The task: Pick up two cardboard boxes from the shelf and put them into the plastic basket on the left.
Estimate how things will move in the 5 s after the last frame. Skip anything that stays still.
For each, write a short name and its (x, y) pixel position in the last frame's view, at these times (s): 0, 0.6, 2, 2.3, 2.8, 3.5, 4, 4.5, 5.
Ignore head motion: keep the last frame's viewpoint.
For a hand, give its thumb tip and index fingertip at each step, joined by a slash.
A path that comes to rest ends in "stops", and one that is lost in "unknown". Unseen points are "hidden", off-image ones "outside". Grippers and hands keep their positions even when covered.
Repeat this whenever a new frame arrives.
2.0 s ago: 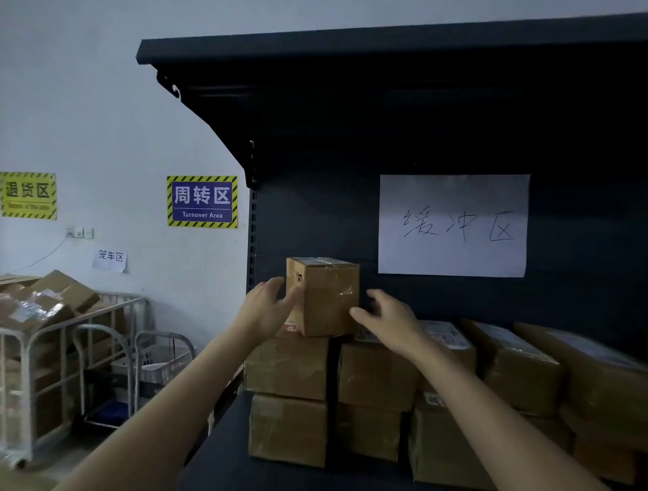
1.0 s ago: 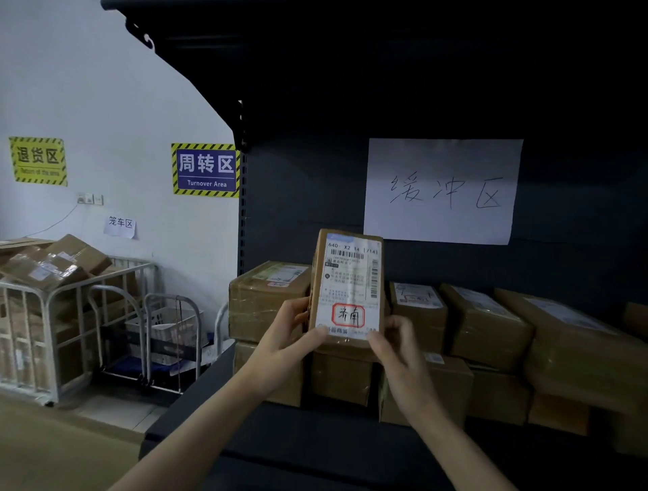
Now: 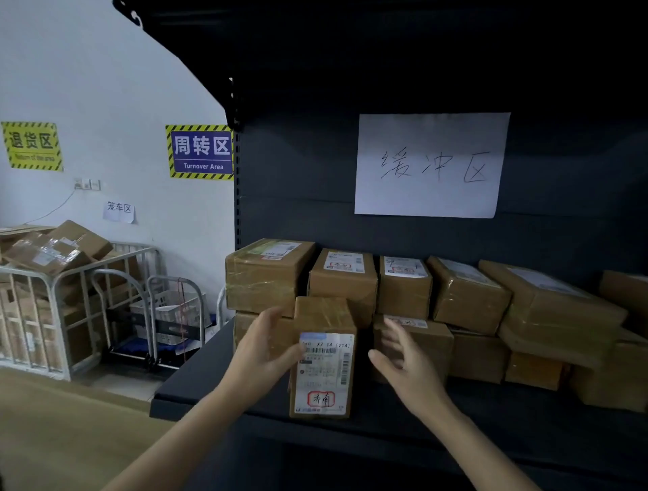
small cardboard box with blue-topped label: (323, 359) (323, 359) (323, 359) (323, 359) (323, 359) (323, 359) (317, 359) (312, 339) (265, 336)
small cardboard box with scribbled yellow-logo label: (404, 284) (404, 284) (419, 244) (431, 277) (434, 356) (395, 375) (381, 368) (381, 345) (345, 334)
left hand: (306, 344)/(286, 303) (335, 269)/(320, 253) (400, 269)/(390, 249) (413, 309)/(392, 260) (414, 397)/(400, 336) (333, 419)/(323, 385) (309, 426)/(299, 355) (310, 382)/(305, 344) (265, 391)/(259, 345)
right hand: (368, 350)/(379, 312) (394, 298)/(399, 281) (436, 280)/(443, 259) (451, 323)/(459, 290) (453, 405)/(456, 360) (411, 421)/(412, 381) (392, 406)/(394, 370) (399, 356)/(396, 348) (361, 354)/(359, 331)

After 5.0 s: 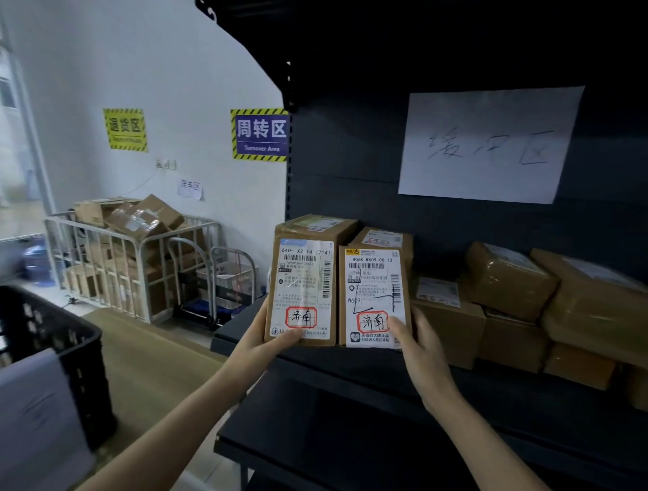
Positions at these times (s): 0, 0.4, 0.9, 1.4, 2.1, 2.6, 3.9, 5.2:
small cardboard box with blue-topped label: (303, 290) (202, 299) outside outside outside outside outside outside
small cardboard box with scribbled yellow-logo label: (374, 298) (282, 298) (103, 302) outside outside outside outside outside
left hand: (300, 335)/(298, 298) (204, 345)/(197, 306) outside outside outside outside outside outside
right hand: (387, 317)/(388, 298) (296, 318)/(295, 302) (109, 318)/(114, 297) outside outside outside outside outside

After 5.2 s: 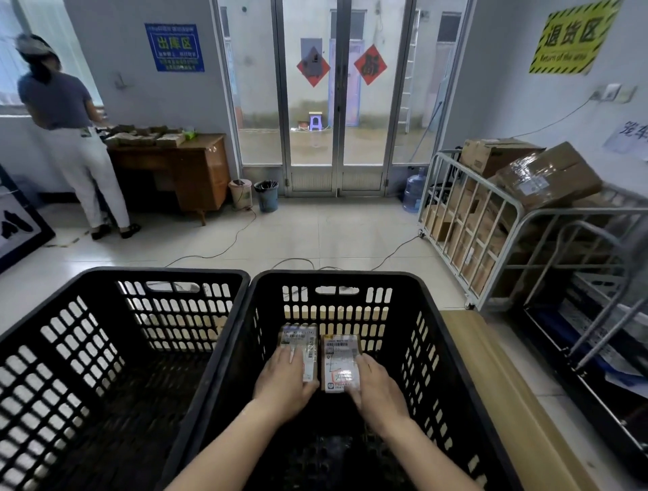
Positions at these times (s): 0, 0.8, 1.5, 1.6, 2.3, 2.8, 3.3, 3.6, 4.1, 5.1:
small cardboard box with blue-topped label: (298, 354) (314, 351) stops
left hand: (318, 375)/(299, 335) (302, 410)/(287, 349) outside outside unknown
right hand: (342, 381)/(353, 349) (361, 429)/(377, 381) outside unknown

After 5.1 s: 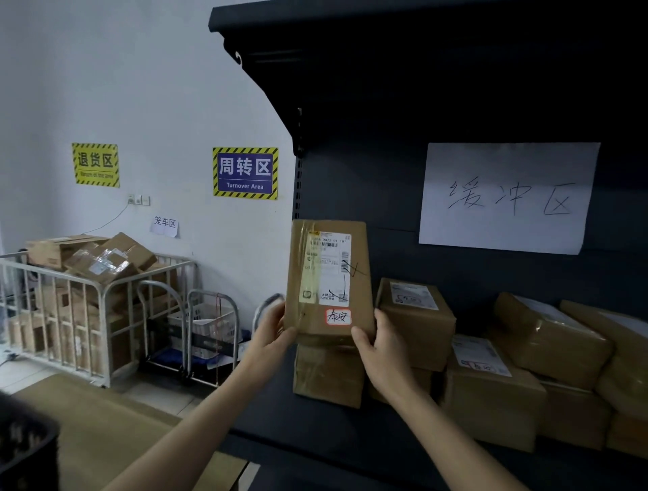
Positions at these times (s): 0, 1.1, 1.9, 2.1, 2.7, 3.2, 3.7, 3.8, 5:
large cardboard box with yellowish tape: (329, 281) (305, 370) (296, 373) stops
medium cardboard box with yellow-logo label: (416, 321) (416, 321) (416, 321) (416, 321) (416, 321) (418, 325) (434, 345) (430, 351) (414, 387)
left hand: (298, 326)/(302, 304) (274, 434)/(258, 381) (391, 359)/(386, 297) (436, 362)/(426, 298) (408, 347)/(369, 291) (414, 345)/(381, 305) (428, 387)/(384, 334) (425, 398)/(379, 346) (401, 458)/(374, 396)
right hand: (352, 324)/(364, 305) (335, 435)/(346, 390) (447, 374)/(455, 326) (471, 372)/(476, 324) (445, 348)/(451, 314) (445, 332)/(445, 307) (468, 372)/(469, 334) (465, 383)/(467, 341) (437, 463)/(442, 414)

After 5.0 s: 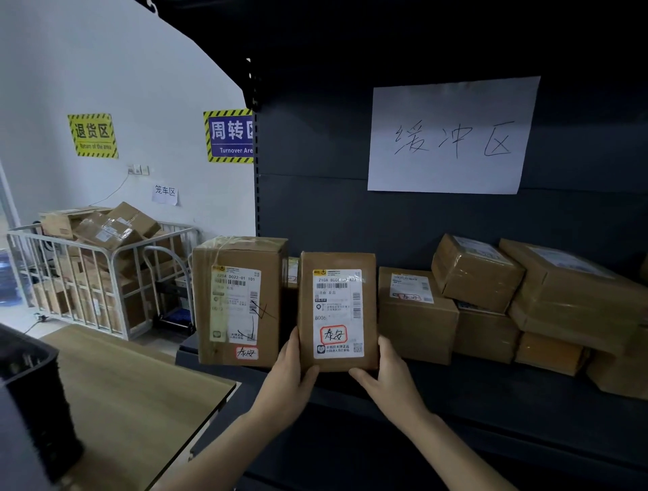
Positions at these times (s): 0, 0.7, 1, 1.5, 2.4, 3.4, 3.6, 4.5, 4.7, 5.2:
large cardboard box with yellowish tape: (239, 302) (239, 302) (239, 302) (237, 301) (233, 288) (151, 307) (95, 318) outside hidden hidden
medium cardboard box with yellow-logo label: (338, 311) (327, 312) (324, 309) (323, 306) (313, 302) (262, 307) (219, 311) outside outside outside
left hand: (318, 363)/(300, 317) (277, 404)/(278, 357) (223, 419)/(222, 379) (213, 358)/(199, 324) (205, 343)/(201, 306) (121, 386)/(116, 348) (67, 405)/(61, 360) outside unknown
right hand: (349, 367)/(361, 332) (338, 360)/(351, 333) (334, 356)/(344, 333) (330, 352)/(339, 334) (317, 343)/(326, 312) (274, 356)/(282, 318) (236, 363)/(237, 341) outside outside outside

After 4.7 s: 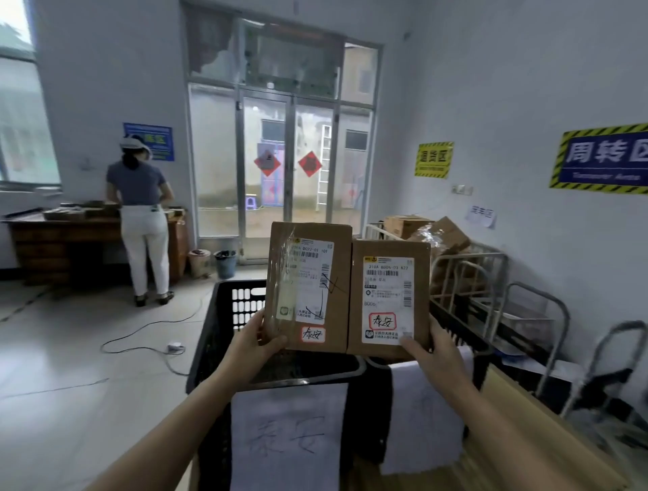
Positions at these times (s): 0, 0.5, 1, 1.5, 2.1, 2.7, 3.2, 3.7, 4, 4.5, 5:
large cardboard box with yellowish tape: (308, 288) (251, 284) (248, 294) (248, 331) (247, 351) (246, 348) stops
medium cardboard box with yellow-logo label: (389, 299) (319, 286) (298, 296) (291, 329) (288, 347) stops
left hand: (287, 341)/(282, 313) (239, 327)/(228, 307) (235, 319)/(220, 303) (236, 352)/(226, 342) (234, 366)/(218, 355) (252, 361)/(241, 345) (254, 360)/(246, 344) (265, 347)/(258, 334) (272, 343)/(265, 326) (310, 359)/(306, 335) (445, 394)/(438, 365)
right hand: (401, 338)/(403, 314) (324, 310)/(328, 295) (304, 311)/(309, 303) (300, 338)/(303, 334) (296, 354)/(301, 352) (290, 357)/(290, 346) (293, 351)/(292, 346) (289, 342)/(291, 334) (296, 339)/(300, 327) (347, 367)/(355, 351) (506, 422)/(522, 403)

